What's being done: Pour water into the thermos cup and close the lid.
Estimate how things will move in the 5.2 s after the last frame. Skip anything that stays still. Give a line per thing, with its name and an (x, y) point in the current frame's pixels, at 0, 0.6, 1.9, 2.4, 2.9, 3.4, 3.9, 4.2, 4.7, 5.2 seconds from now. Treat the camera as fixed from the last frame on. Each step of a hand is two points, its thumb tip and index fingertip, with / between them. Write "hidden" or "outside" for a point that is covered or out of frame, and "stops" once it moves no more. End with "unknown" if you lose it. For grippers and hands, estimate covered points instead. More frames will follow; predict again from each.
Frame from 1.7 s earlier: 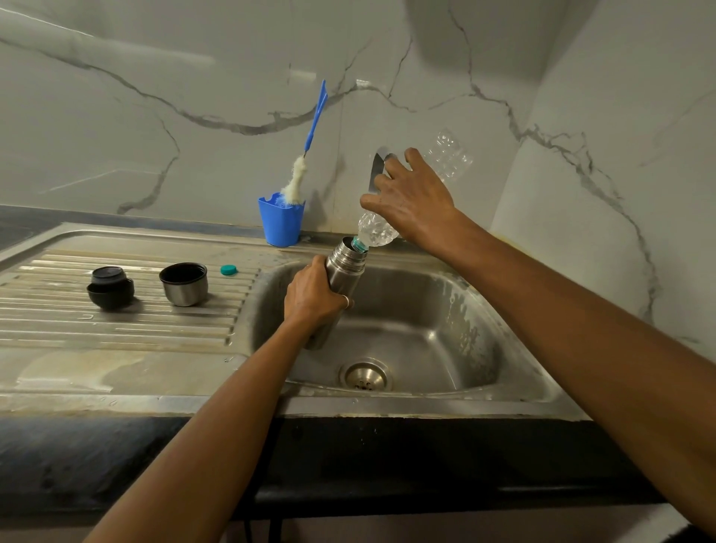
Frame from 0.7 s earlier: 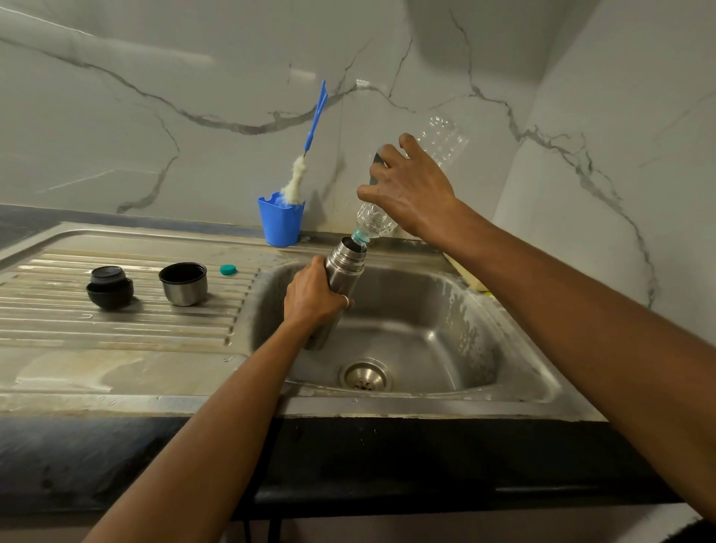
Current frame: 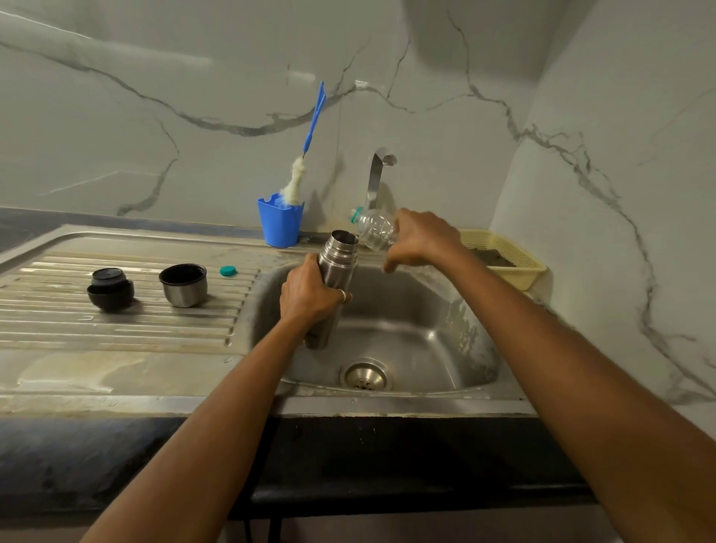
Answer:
steel thermos flask: (331, 291) (313, 246) (94, 165) (101, 176) (63, 166) outside outside outside (60, 242) (70, 245)
clear plastic bottle: (408, 240) (384, 249) (182, 196) (184, 202) (164, 199) (122, 200) stops
black thermos stopper: (110, 290) (110, 290) (110, 290) (110, 290) (110, 290) (110, 290) (104, 289) (102, 264) (126, 174) (76, 120)
left hand: (349, 294)/(325, 269) (337, 244)/(305, 220) (122, 153)/(76, 132) (130, 168)/(83, 145) (99, 153)/(42, 126) (17, 169)/outside (11, 211)/outside (31, 208)/outside (95, 226)/(40, 202) (108, 230)/(54, 205)
right hand: (381, 272)/(396, 238) (340, 247)/(365, 240) (178, 198)/(218, 181) (178, 209)/(223, 188) (169, 199)/(210, 180) (86, 277)/(107, 263) (96, 295)/(105, 279) (78, 275)/(109, 258) (87, 176)/(110, 152) (43, 131)/(69, 95)

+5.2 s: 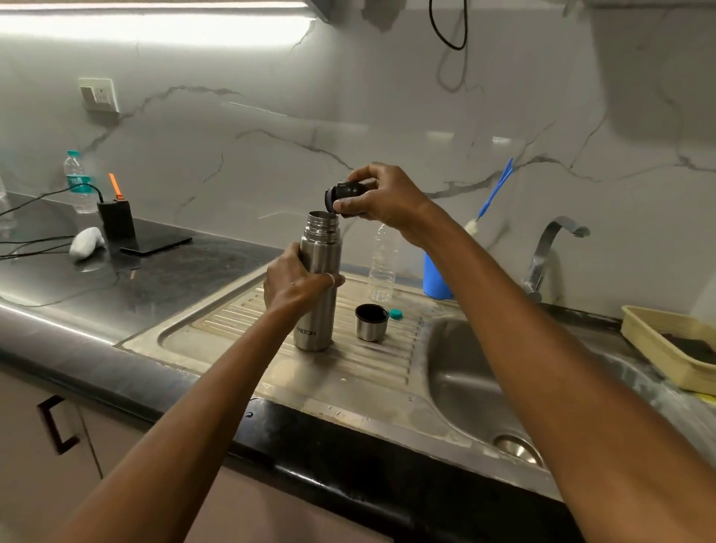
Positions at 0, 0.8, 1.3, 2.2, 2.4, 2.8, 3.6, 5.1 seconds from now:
black thermos stopper: (346, 198) (322, 210) (323, 218) stops
right hand: (336, 208)/(348, 183) (331, 217)/(316, 197) (299, 211)/(324, 208) (298, 207)/(321, 204) (321, 208)/(308, 199) (302, 204)/(322, 207) (303, 209)/(328, 200) (302, 219)/(337, 203)

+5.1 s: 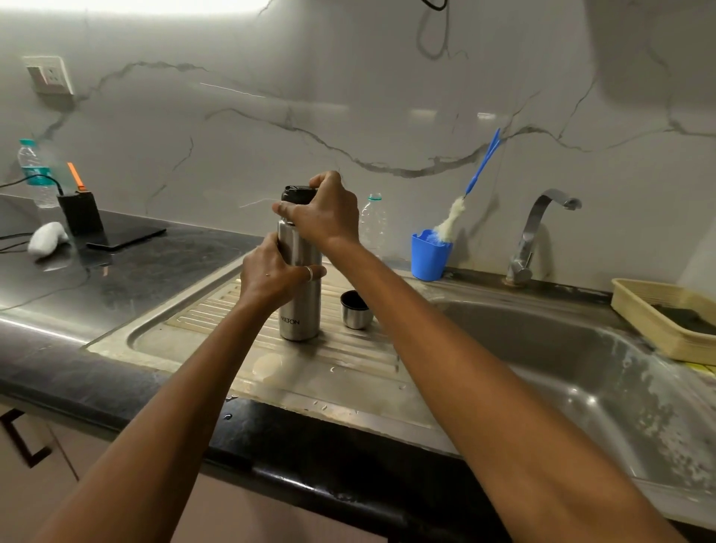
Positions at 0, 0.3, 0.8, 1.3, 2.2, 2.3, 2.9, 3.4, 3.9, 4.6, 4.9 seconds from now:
steel thermos flask: (300, 277) (299, 277) (300, 277) (303, 278) (303, 277) (303, 277) (339, 276) (367, 276) (373, 281) (367, 280) (367, 280)
black thermos stopper: (298, 199) (297, 200) (302, 198) (303, 198) (303, 201) (304, 201) (339, 201) (377, 201) hidden hidden hidden
steel thermos cup lid: (356, 310) (356, 310) (356, 310) (356, 310) (357, 309) (357, 308) (397, 242) (412, 171) (393, 197) (377, 207) (377, 207)
left hand: (323, 267)/(291, 244) (325, 268)/(292, 243) (326, 268)/(292, 246) (320, 268)/(294, 249) (331, 269)/(295, 250) (330, 269)/(295, 250) (368, 261)/(333, 242) (396, 263)/(364, 239) (402, 267)/(369, 242) (393, 271)/(360, 247) (394, 270)/(360, 246)
right hand: (275, 202)/(313, 183) (285, 199)/(306, 188) (284, 193)/(309, 187) (285, 195)/(300, 201) (340, 314)/(369, 287) (341, 320)/(368, 291) (381, 251)/(411, 226) (408, 194)/(399, 147) (403, 208)/(368, 186) (376, 210)/(350, 190) (381, 211)/(348, 197)

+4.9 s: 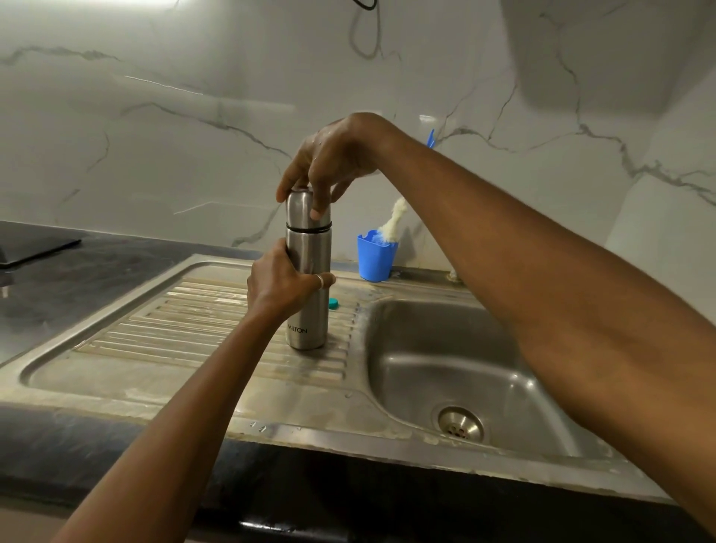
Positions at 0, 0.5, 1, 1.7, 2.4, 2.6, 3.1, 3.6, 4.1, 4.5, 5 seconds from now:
steel thermos flask: (309, 286) (308, 285) (308, 285) (308, 285) (309, 284) (311, 283) (310, 283) (309, 283) (287, 277) (240, 269) (237, 270)
steel thermos cup lid: (309, 209) (310, 210) (309, 212) (309, 212) hidden hidden hidden (311, 209) (287, 206) (235, 199) (233, 199)
left hand: (336, 273)/(300, 250) (335, 273)/(300, 249) (335, 273)/(298, 251) (335, 275)/(299, 258) (337, 272)/(300, 254) (338, 271)/(302, 253) (337, 274)/(301, 251) (311, 326)/(288, 281) (276, 313)/(269, 284) (228, 307)/(225, 274) (242, 310)/(215, 306)
right hand: (316, 212)/(281, 199) (299, 203)/(290, 183) (278, 196)/(324, 200) (279, 202)/(306, 190) (289, 187)/(307, 202) (291, 186)/(299, 198) (286, 186)/(304, 201) (309, 295)/(340, 282) (274, 304)/(298, 287) (226, 295)/(251, 280) (238, 303)/(273, 287)

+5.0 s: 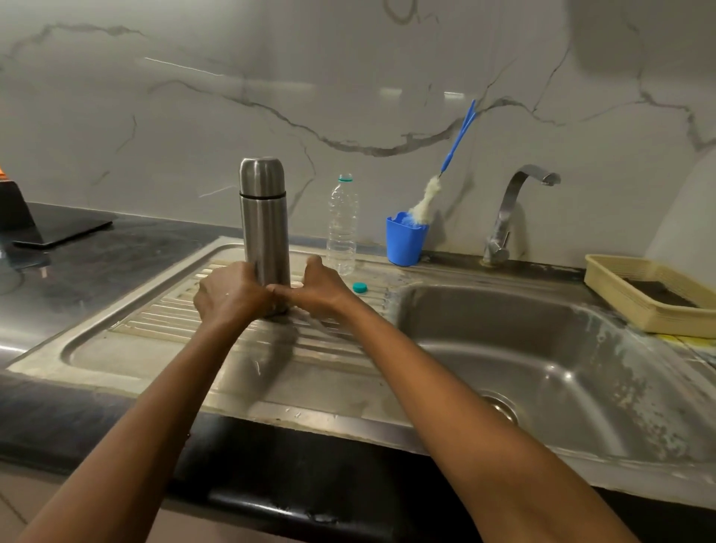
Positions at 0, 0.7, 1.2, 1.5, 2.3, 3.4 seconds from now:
teal bottle cap: (359, 288) (366, 232) (371, 191) (351, 175) stops
left hand: (272, 293)/(245, 289) (355, 239)/(334, 219) (366, 213)/(324, 196) (363, 218)/(333, 200) stops
right hand: (269, 286)/(303, 270) (360, 284)/(349, 275) (371, 196)/(368, 185) (354, 177)/(347, 167) (337, 175)/(352, 173) (344, 172)/(348, 178)

